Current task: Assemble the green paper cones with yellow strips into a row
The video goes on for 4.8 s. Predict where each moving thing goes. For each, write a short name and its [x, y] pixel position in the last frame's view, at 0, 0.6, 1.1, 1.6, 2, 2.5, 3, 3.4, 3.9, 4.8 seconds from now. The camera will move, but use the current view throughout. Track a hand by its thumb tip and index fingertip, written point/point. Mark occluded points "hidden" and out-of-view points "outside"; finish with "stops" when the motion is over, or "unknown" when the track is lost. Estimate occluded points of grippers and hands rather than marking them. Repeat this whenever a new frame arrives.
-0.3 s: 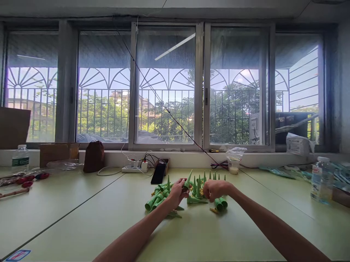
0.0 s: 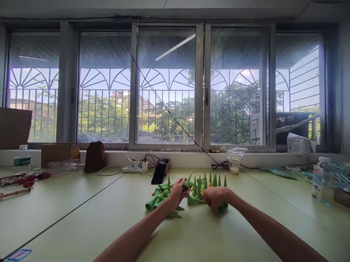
yellow paper strip: [214, 210] hidden hidden hidden hidden [189, 186] hidden hidden hidden [190, 196]
right hand: [218, 211]/[213, 210] [198, 210]/[194, 211] [187, 205]/[184, 207] [192, 209]/[188, 210] [201, 208]/[196, 208] [196, 194]/[193, 193] [191, 185]/[189, 187] [190, 184]/[190, 189] [191, 184]/[189, 185] [192, 197]/[190, 199]

